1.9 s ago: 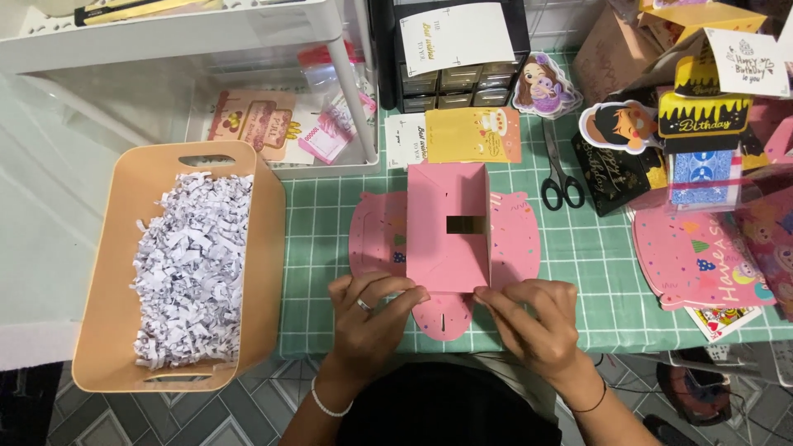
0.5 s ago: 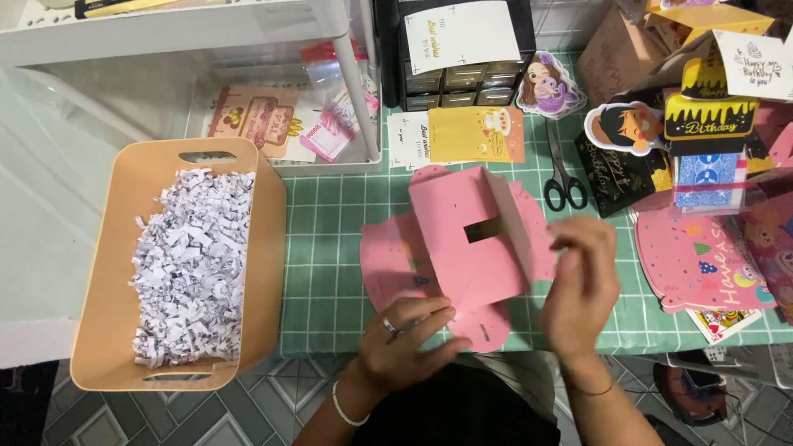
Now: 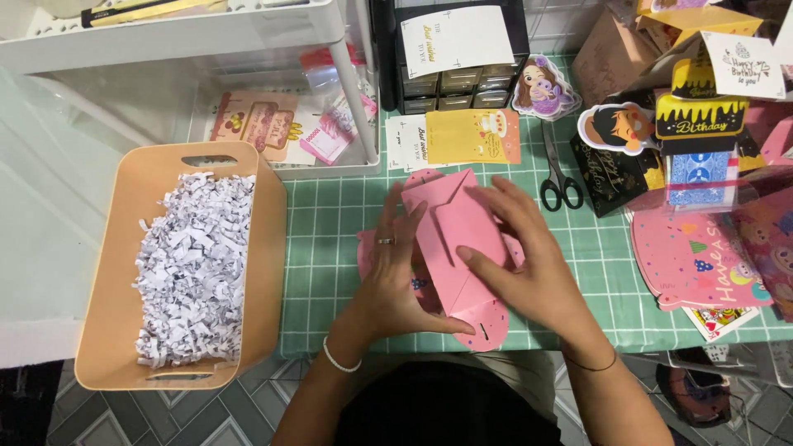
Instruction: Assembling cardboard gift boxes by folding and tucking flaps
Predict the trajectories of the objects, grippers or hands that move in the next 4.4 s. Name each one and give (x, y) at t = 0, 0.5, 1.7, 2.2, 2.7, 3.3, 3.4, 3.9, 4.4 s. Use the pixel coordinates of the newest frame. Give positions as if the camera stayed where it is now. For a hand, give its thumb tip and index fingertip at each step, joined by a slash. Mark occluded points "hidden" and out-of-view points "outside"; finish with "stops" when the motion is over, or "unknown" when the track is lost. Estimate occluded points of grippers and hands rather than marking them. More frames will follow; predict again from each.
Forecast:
pink cardboard gift box: (456, 250) (450, 251) (437, 254) (437, 254) (440, 247) (447, 250) (446, 251) (447, 251) (450, 245)
left hand: (468, 339)/(422, 205) (469, 328)/(423, 208) (468, 326)/(420, 221) (470, 323)/(414, 220) (469, 328)/(389, 210) (426, 225)/(402, 182) (404, 200)/(408, 172) (408, 208)/(415, 186) (449, 329)/(428, 179)
right hand: (463, 253)/(470, 193) (446, 260)/(457, 206) (442, 252)/(449, 213) (445, 248)/(448, 212) (466, 251)/(470, 193) (515, 186)/(462, 166) (497, 198)/(460, 172) (492, 206)/(471, 179) (483, 349)/(456, 191)

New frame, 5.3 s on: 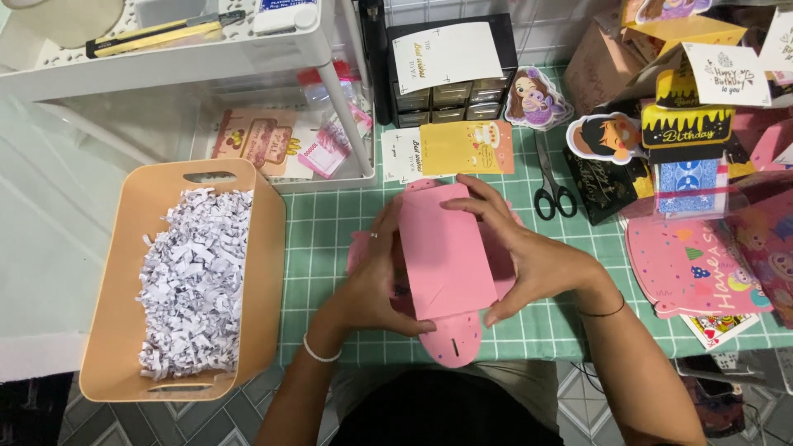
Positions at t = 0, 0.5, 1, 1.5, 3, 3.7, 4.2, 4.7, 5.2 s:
pink cardboard gift box: (444, 256) (440, 234) (475, 236) (456, 242) (456, 243) (453, 238) (449, 235) (445, 242) (454, 248)
left hand: (437, 332)/(406, 197) (357, 252)/(394, 232) (407, 271)/(409, 245) (372, 257)/(364, 236) (398, 256)/(392, 256) (371, 245)/(345, 231) (368, 270)/(339, 228) (379, 283)/(354, 260) (463, 357)/(438, 308)
right hand: (484, 327)/(445, 206) (544, 207)/(535, 175) (565, 189)/(525, 186) (511, 180)/(503, 176) (518, 245)/(533, 257) (517, 230)/(534, 197) (532, 245)/(546, 209) (576, 262)/(559, 235) (614, 267)/(556, 283)

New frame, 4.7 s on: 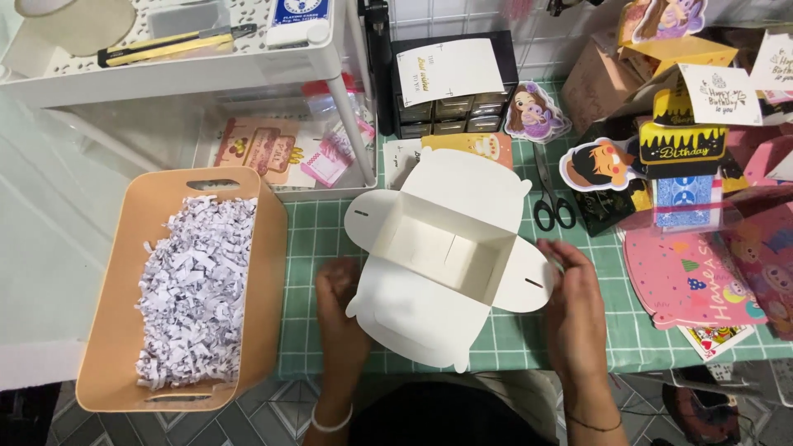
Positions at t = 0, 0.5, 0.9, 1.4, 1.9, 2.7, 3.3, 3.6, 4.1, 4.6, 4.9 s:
pink cardboard gift box: (446, 250) (455, 256) (446, 245) (439, 239) (439, 248) (460, 232) (453, 222) (452, 215) (456, 213) (455, 229) (453, 225)
left hand: (380, 290)/(355, 267) (464, 365)/(438, 316) (404, 304)/(381, 262) (360, 312)/(375, 295) (367, 266)/(365, 235) (406, 191)/(400, 185) (398, 192)/(404, 176) (399, 186)/(405, 169) (401, 188)/(406, 176) (395, 193)/(397, 194) (400, 187)/(402, 181)
right hand: (576, 271)/(558, 244) (612, 276)/(555, 291) (453, 389)/(454, 335) (505, 321)/(508, 286) (526, 319)/(514, 297) (501, 209)/(479, 166) (486, 161)/(475, 118) (492, 147)/(481, 112) (491, 129)/(491, 117) (504, 123)/(495, 84) (501, 141)/(486, 107)

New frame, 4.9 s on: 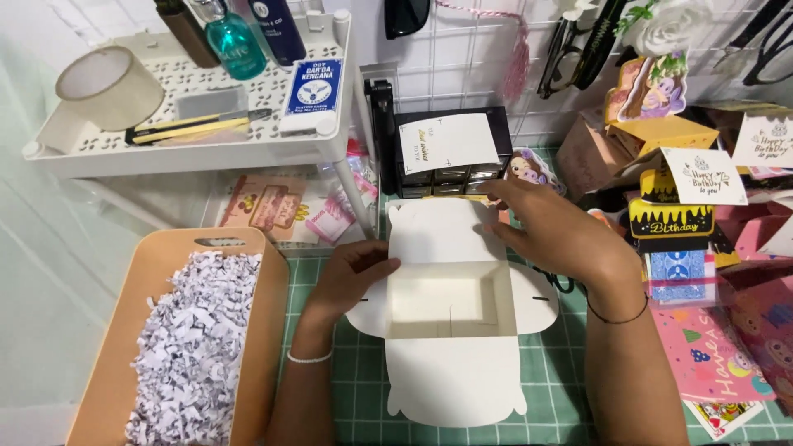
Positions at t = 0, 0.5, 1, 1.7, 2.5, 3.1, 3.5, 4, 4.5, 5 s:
pink cardboard gift box: (450, 300) (455, 306) (455, 304) (453, 306) stops
left hand: (398, 261)/(401, 254) (404, 266)/(408, 248) (394, 263)/(395, 239) (388, 258)/(378, 234) (377, 330)/(333, 296) (415, 373)/(415, 315) (414, 358)/(416, 317) (393, 277)/(379, 247) (398, 286)/(377, 242) (397, 287)/(388, 255)
right hand: (493, 227)/(479, 192) (490, 222)/(475, 197) (498, 206)/(493, 181) (569, 317)/(562, 296) (540, 314)/(559, 286) (522, 369)/(527, 282) (517, 378)/(486, 295) (495, 358)/(480, 297) (534, 328)/(497, 304) (502, 396)/(488, 329)

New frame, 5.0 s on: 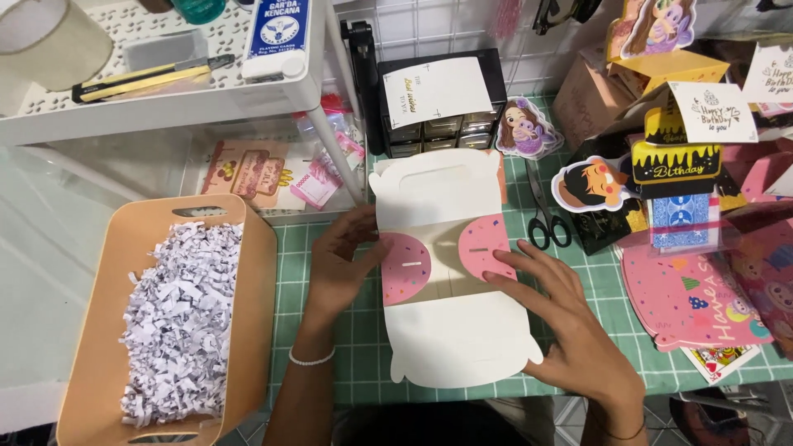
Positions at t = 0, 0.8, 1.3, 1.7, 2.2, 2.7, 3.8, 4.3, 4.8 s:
left hand: (389, 242)/(378, 209) (391, 240)/(390, 226) (390, 249)/(349, 207) (395, 299)/(379, 292) (397, 297)/(372, 257) (395, 278)/(337, 215) (407, 277)/(419, 244) (405, 259)/(416, 243) (404, 268)/(404, 234)
right hand: (499, 345)/(485, 279) (488, 300)/(500, 268) (486, 268)/(512, 236) (487, 268)/(518, 227) (484, 271)/(518, 238) (483, 265)/(525, 233) (487, 262)/(523, 216) (481, 249)/(504, 218) (479, 250)/(497, 222)

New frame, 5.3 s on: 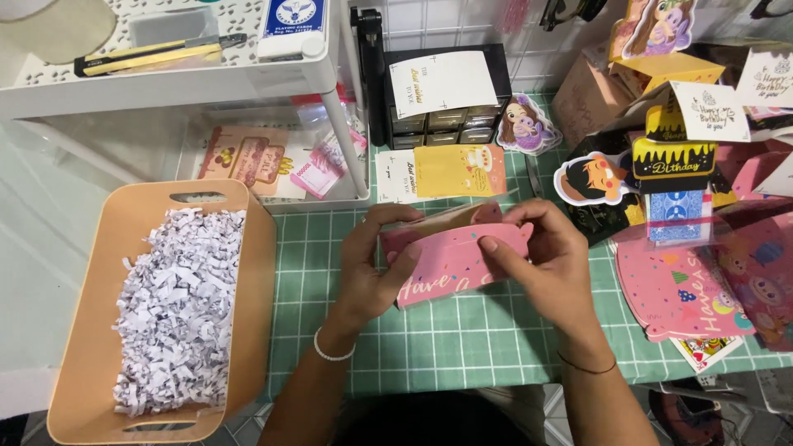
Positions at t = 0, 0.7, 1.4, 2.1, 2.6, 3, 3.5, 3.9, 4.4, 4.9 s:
left hand: (415, 247)/(415, 213) (407, 242)/(359, 204) (398, 252)/(403, 206) (409, 227)/(417, 216) (369, 262)/(378, 240) (421, 272)/(422, 253) (443, 272)/(424, 261) (438, 271)/(422, 252) (437, 268)/(406, 229) (438, 275)/(409, 231)
right hand: (487, 239)/(504, 218) (477, 245)/(494, 216) (470, 249)/(483, 224) (484, 260)/(497, 230) (494, 280)/(499, 273) (451, 281)/(459, 264) (466, 273)/(460, 262) (489, 267)/(484, 256) (492, 256)/(486, 251) (498, 260)/(487, 256)

